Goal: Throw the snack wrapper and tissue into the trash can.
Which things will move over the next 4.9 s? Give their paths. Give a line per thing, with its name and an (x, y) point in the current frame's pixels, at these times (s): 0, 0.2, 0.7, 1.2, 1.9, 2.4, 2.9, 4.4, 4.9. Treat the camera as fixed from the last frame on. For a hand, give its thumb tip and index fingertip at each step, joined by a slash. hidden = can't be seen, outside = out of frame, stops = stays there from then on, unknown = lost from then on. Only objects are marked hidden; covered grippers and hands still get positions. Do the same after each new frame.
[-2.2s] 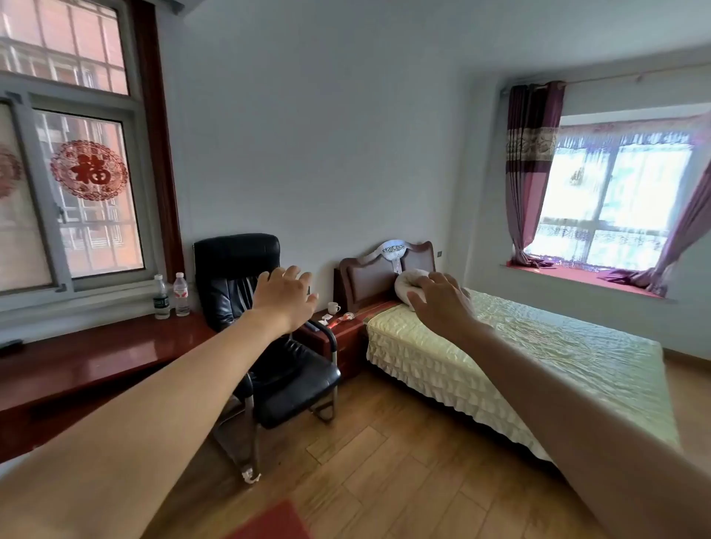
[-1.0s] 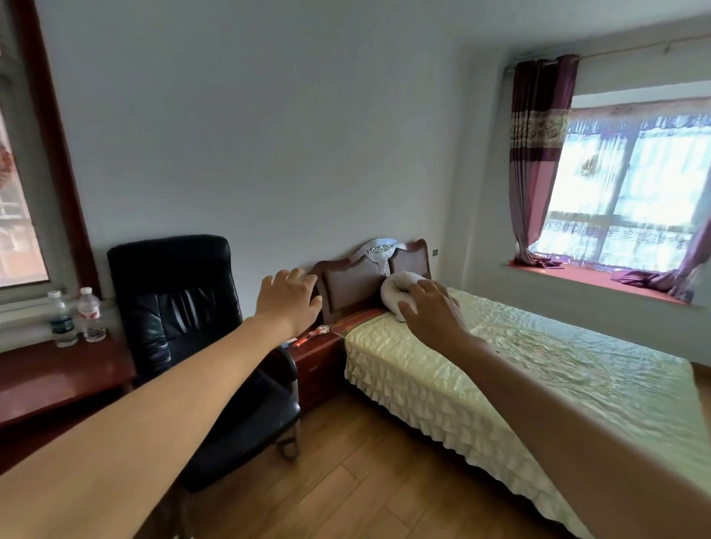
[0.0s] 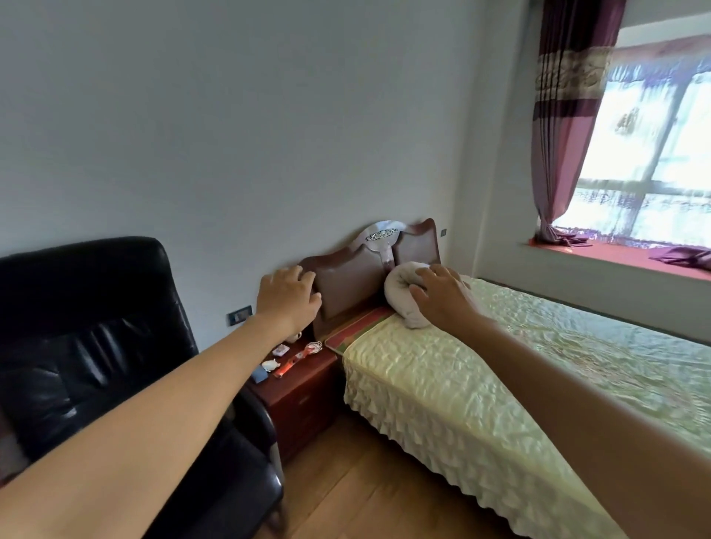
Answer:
red snack wrapper: (292, 361) (292, 361) (292, 361) (292, 361) (292, 361) (292, 361) (292, 361) (269, 377) (271, 332)
crumpled white tissue: (270, 365) (270, 365) (270, 365) (270, 365) (270, 365) (270, 365) (270, 365) (265, 366) (295, 315)
left hand: (317, 291)/(309, 274) (330, 259)/(320, 249) (334, 249)/(326, 242) (307, 244)/(300, 240) (290, 265)/(283, 263) (279, 311)/(272, 310) (292, 348)/(282, 346) (274, 379)/(262, 379) (275, 331)/(265, 333)
right hand: (414, 285)/(419, 272) (417, 255)/(422, 243) (396, 244)/(399, 237) (353, 237)/(355, 232) (319, 252)/(318, 250) (308, 296)/(305, 292) (305, 331)/(304, 330) (270, 367)/(263, 366) (296, 318)/(294, 313)

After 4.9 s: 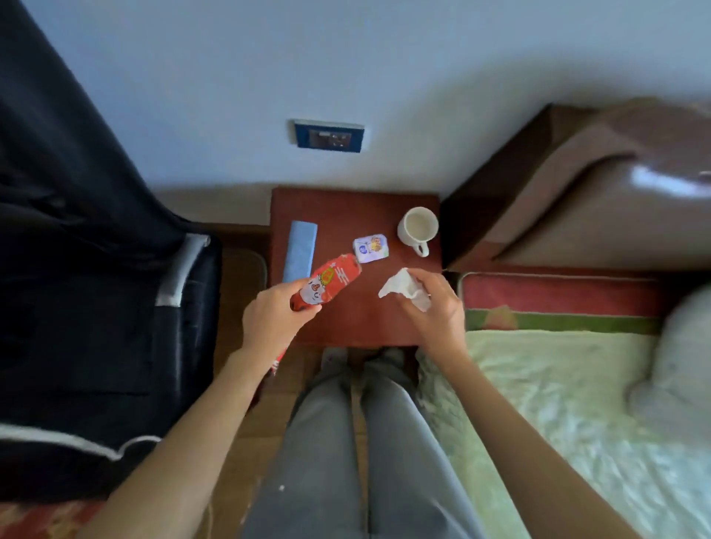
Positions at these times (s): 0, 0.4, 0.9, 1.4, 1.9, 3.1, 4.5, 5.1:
red snack wrapper: (319, 287) (444, 316) outside outside outside outside outside outside
crumpled white tissue: (404, 287) (541, 392) outside outside outside outside outside outside
left hand: (322, 305)/(308, 278) (448, 348)/(447, 314) outside outside outside unknown
right hand: (399, 298)/(409, 275) (539, 406)/(570, 391) outside outside outside unknown

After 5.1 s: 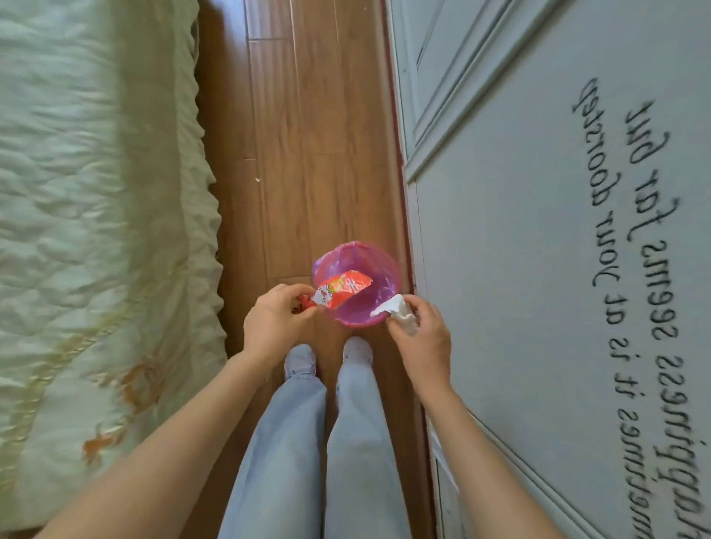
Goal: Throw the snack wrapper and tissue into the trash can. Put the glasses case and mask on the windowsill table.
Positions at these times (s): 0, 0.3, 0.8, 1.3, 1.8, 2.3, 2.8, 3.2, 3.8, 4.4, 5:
crumpled white tissue: (396, 310) (394, 299) (384, 296) (361, 293) (361, 293) (361, 293) (361, 293) (361, 293) hidden hidden hidden
left hand: (325, 305)/(316, 292) (345, 299)/(337, 291) (340, 288)/(332, 271) (315, 274)/(308, 258) (299, 273)/(279, 230) outside unknown
right hand: (389, 320)/(400, 300) (387, 302)/(392, 287) (376, 293)/(382, 283) (362, 269)/(369, 256) (376, 269)/(389, 230) (262, 334)/(282, 217) outside unknown

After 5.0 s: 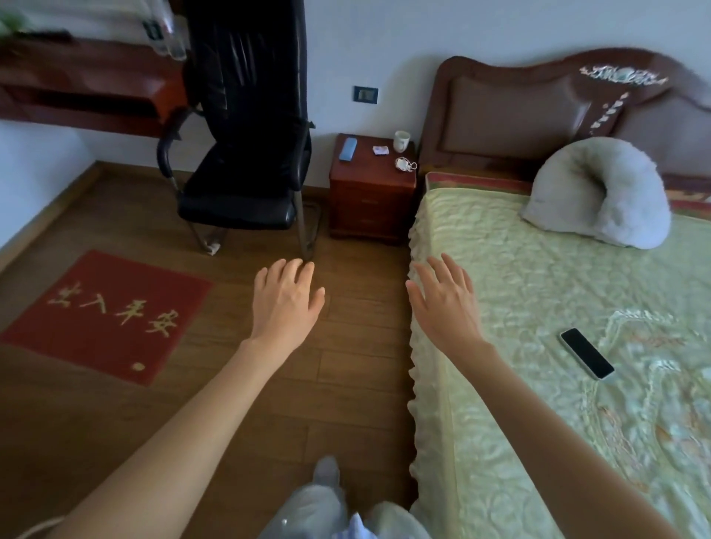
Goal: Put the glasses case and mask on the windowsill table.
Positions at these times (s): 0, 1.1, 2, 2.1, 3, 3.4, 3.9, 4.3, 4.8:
blue glasses case: (348, 149) (348, 149) (348, 149) (348, 149) (348, 147) (363, 145) (381, 147) (380, 132) (374, 82)
white charger with coiled cable: (404, 165) (404, 165) (404, 165) (404, 165) (404, 165) (404, 165) (399, 170) (404, 159) (401, 86)
left hand: (317, 291)/(305, 268) (362, 140)/(354, 131) (365, 104)/(359, 100) (367, 110)/(361, 108) (353, 154)/(344, 143) (364, 151)/(359, 141) (380, 153)/(376, 142) (379, 139)/(374, 127) (372, 90)/(366, 76)
right hand: (414, 281)/(419, 266) (410, 134)/(412, 133) (396, 103)/(397, 108) (396, 106)/(398, 113) (389, 150)/(390, 153) (399, 157)/(404, 159) (396, 172)/(400, 166) (399, 159)/(404, 154) (394, 87)/(399, 81)

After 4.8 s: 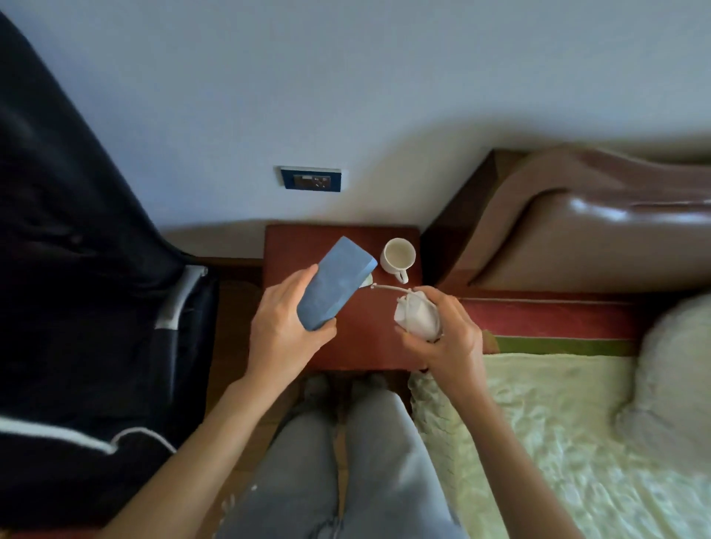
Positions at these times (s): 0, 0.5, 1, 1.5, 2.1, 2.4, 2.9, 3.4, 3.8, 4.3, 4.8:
blue glasses case: (336, 282) (247, 351) outside outside outside hidden hidden outside outside outside outside
white charger with coiled cable: (418, 315) (388, 309) (223, 509) outside outside outside outside outside outside outside outside
left hand: (332, 325)/(311, 269) (270, 410)/(201, 365) outside outside unknown
right hand: (399, 331)/(413, 294) (376, 340)/(366, 292) outside/(189, 490) outside outside outside outside outside outside outside outside

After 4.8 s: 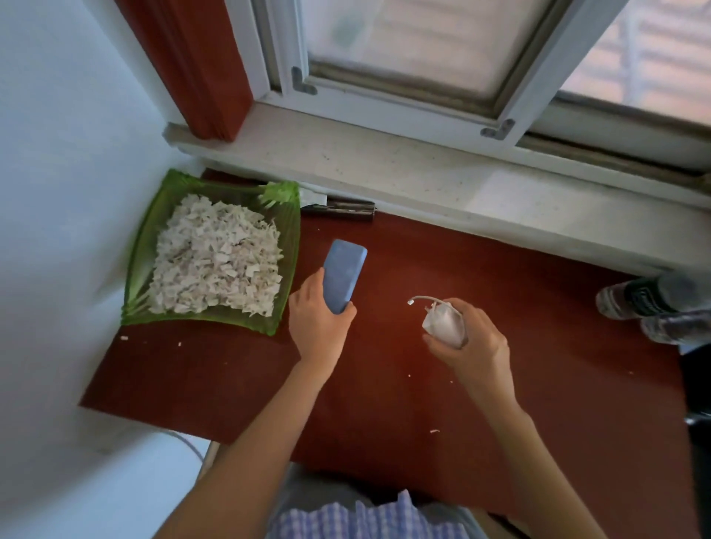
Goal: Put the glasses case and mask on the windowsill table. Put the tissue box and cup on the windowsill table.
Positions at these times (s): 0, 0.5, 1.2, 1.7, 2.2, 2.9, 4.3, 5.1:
white charger with coiled cable: (444, 323) (453, 318) (434, 262) (407, 244) (405, 242) (416, 247) hidden hidden
left hand: (350, 306)/(321, 272) (354, 292)/(327, 264) (360, 297)/(350, 267) (373, 325)/(364, 296) (384, 373)/(377, 346) (378, 384)/(377, 354) outside outside
right hand: (425, 337)/(443, 304) (434, 334)/(453, 304) (420, 280)/(435, 250) (403, 265)/(405, 235) (402, 271)/(413, 233) (445, 302)/(459, 272) outside outside

